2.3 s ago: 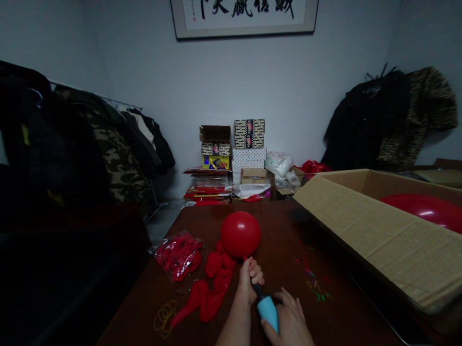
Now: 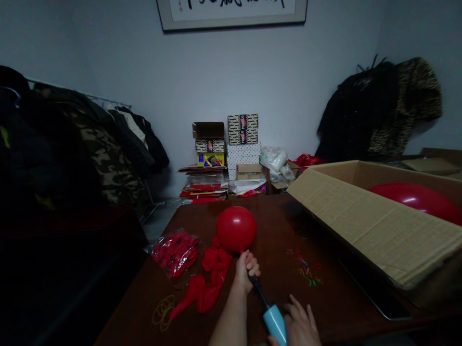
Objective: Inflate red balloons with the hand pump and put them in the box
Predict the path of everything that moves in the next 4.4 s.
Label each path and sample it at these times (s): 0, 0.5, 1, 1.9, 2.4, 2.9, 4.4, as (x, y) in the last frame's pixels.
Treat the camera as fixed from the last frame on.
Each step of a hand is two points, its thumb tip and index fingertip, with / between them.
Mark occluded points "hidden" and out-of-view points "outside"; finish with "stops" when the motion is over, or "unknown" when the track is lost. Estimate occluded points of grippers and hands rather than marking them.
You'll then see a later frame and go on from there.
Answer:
blue and black hand pump: (273, 319) (273, 319) (267, 305) (276, 325) (269, 314) (262, 296) (267, 293)

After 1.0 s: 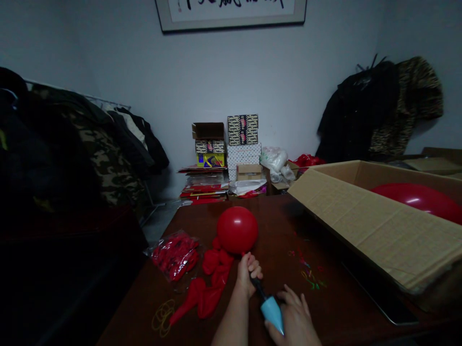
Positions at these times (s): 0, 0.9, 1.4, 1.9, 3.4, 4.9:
blue and black hand pump: (270, 309) (279, 330) (272, 319) (264, 300) (270, 298) (271, 304)
right hand: (272, 325)/(273, 311) outside unknown

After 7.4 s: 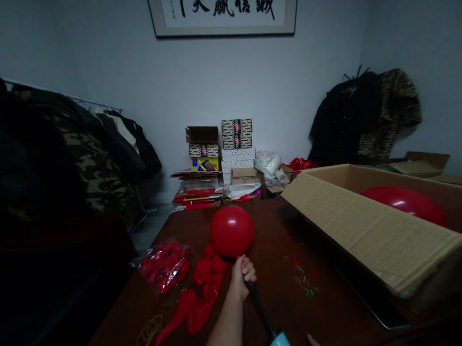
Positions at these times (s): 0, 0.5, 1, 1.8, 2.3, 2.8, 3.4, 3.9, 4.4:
blue and black hand pump: (268, 323) (267, 322) (263, 311) (271, 325) (265, 318) (260, 304) (267, 319) (266, 320) (260, 306)

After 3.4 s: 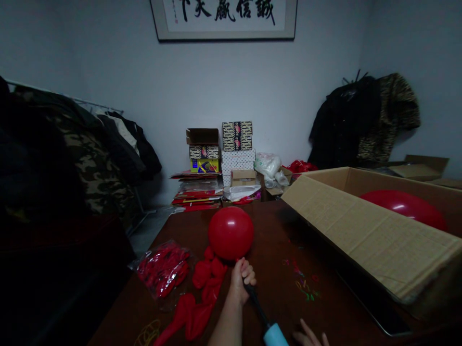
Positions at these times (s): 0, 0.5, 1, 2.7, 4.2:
blue and black hand pump: (268, 325) (266, 326) (261, 312) (258, 309) (266, 327)

